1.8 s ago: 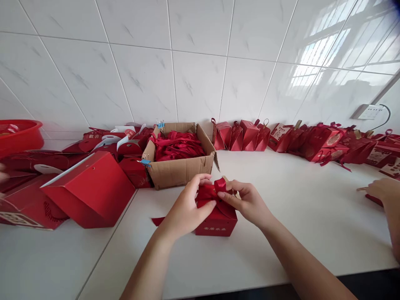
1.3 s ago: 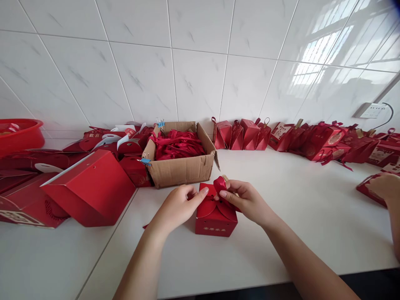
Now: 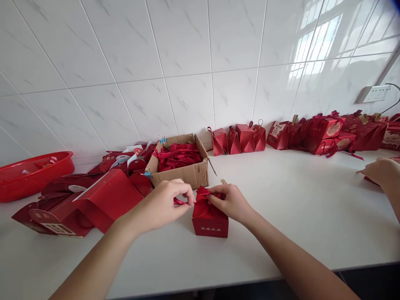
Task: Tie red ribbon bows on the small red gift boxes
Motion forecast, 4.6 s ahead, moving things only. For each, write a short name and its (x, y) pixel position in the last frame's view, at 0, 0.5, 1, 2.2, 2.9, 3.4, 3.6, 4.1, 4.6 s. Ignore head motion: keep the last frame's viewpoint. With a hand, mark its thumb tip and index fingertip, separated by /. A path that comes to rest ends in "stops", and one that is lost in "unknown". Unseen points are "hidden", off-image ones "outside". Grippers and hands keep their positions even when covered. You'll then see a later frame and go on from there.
red satin ribbon: (200, 196) (201, 190) (202, 197) (201, 204) (220, 178) (208, 190) (207, 192) (200, 199) (202, 199)
left hand: (191, 202)/(191, 208) (200, 184)/(202, 183) (199, 201)/(182, 214) (202, 196)/(201, 207) (223, 168)/(226, 174) (204, 189)/(205, 190) (204, 192)/(206, 194) (203, 201)/(205, 198) (203, 199)/(204, 198)
right hand: (209, 196)/(202, 197) (211, 194)/(205, 197) (212, 196)/(205, 196) (212, 194)/(207, 202) (212, 193)/(215, 205) (211, 191)/(214, 205) (211, 192)/(211, 196) (207, 199)/(204, 196) (207, 203)/(204, 201)

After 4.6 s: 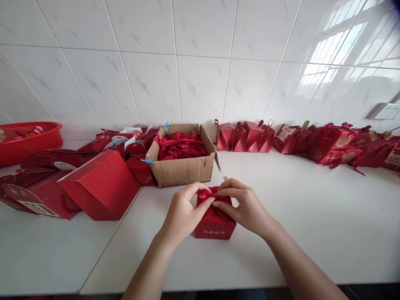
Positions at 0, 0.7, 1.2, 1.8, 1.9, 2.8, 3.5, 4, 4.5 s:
small red gift box: (214, 218) (214, 216) (214, 215) (212, 216) (212, 218) (210, 222) stops
red satin ribbon: (209, 197) (211, 192) (213, 191) (216, 199) (216, 201) (213, 203) stops
left hand: (211, 196)/(211, 196) (209, 192)/(205, 187) (210, 198)/(211, 197) (207, 196)/(207, 199) (207, 196)/(206, 199) (204, 199)/(204, 202) (204, 198)/(209, 195) (199, 195)/(207, 191) (202, 202)/(203, 203)
right hand: (215, 202)/(211, 199) (214, 193)/(214, 206) (214, 191)/(211, 201) (222, 192)/(219, 194) (225, 195)/(221, 189) (239, 216)/(241, 217) (221, 195)/(203, 200) (222, 199)/(205, 212) (221, 200)/(206, 212)

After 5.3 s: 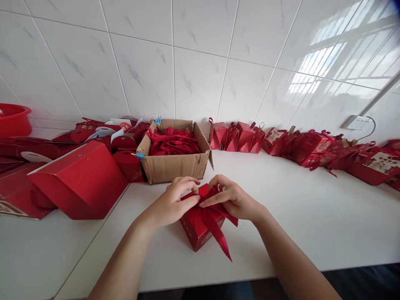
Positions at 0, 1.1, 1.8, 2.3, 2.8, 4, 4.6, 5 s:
small red gift box: (202, 222) (200, 222) (202, 222) (202, 223) (206, 224) (212, 223) stops
red satin ribbon: (205, 203) (205, 202) (205, 205) (209, 202) (216, 202) (218, 201) (221, 204) (217, 202)
left hand: (199, 196)/(197, 202) (206, 190)/(202, 199) (202, 190)/(199, 199) (207, 192)/(195, 203) (214, 194)/(193, 203) (218, 194)/(213, 201) (219, 203)/(200, 207) (218, 196)/(208, 207)
right hand: (216, 195)/(202, 208) (209, 196)/(208, 196) (207, 207)/(206, 209) (213, 188)/(211, 186) (216, 181)/(220, 185) (225, 174)/(225, 177) (221, 169)/(231, 181) (218, 179)/(223, 185)

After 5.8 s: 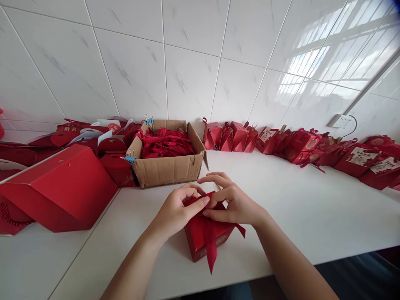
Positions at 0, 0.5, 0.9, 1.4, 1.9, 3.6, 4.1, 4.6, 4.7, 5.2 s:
small red gift box: (206, 230) (208, 230) (208, 229) (209, 227) (213, 232) (285, 154) stops
large plain red gift box: (62, 188) (62, 188) (62, 188) (62, 188) (62, 188) (62, 188) (97, 204) (123, 216) (165, 214) (185, 204)
right hand: (206, 215)/(210, 217) (207, 215)/(215, 219) (207, 214)/(216, 219) (208, 214)/(217, 218) (213, 215)/(220, 216) (277, 195)/(285, 189) (278, 196)/(284, 191) (236, 182)/(232, 167) (209, 200)/(208, 159) (201, 193)/(210, 161)

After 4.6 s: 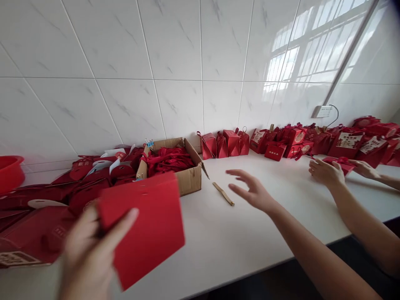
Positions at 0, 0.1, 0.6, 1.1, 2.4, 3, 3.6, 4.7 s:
large plain red gift box: (145, 227) (176, 220) (192, 211) (194, 214) (217, 254) (204, 245) (201, 243) (207, 249)
pile of red ribbons: (169, 160) (169, 160) (169, 160) (169, 160) (169, 160) (169, 169) (171, 171) (164, 159)
left hand: (135, 218)/(122, 203) (167, 206)/(159, 194) (187, 199)/(174, 184) (188, 201)/(185, 195) (164, 243)/(169, 219) (170, 195)/(180, 186) (161, 182)/(180, 151) (164, 150)/(163, 153)
right hand: (230, 185)/(226, 173) (209, 203)/(203, 171) (203, 199)/(207, 171) (201, 196)/(201, 194) (197, 217)/(188, 206) (191, 222)/(186, 204) (192, 224)/(186, 204) (191, 225)/(188, 207)

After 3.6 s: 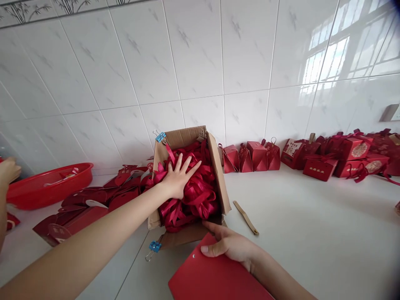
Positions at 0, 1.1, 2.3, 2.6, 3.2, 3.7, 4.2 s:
large plain red gift box: (214, 275) (220, 285) (223, 288) (223, 288) (222, 284) (207, 251) (224, 269)
pile of red ribbons: (189, 183) (184, 170) (186, 191) (189, 181) (187, 188) (187, 177) (187, 177)
red handle strap: hidden hidden hidden hidden (204, 173) (170, 157) (184, 211)
left hand: (180, 194)/(199, 163) (184, 162)/(184, 164) (193, 197)/(206, 200) (202, 212)/(205, 218) (211, 180)/(207, 183) (173, 153)/(168, 163) (177, 203)/(184, 215)
right hand: (203, 251)/(202, 220) (202, 251)/(204, 224) (204, 252)/(196, 228) (203, 248)/(196, 226) (203, 241)/(198, 222) (200, 209)/(206, 179) (232, 234)/(232, 234)

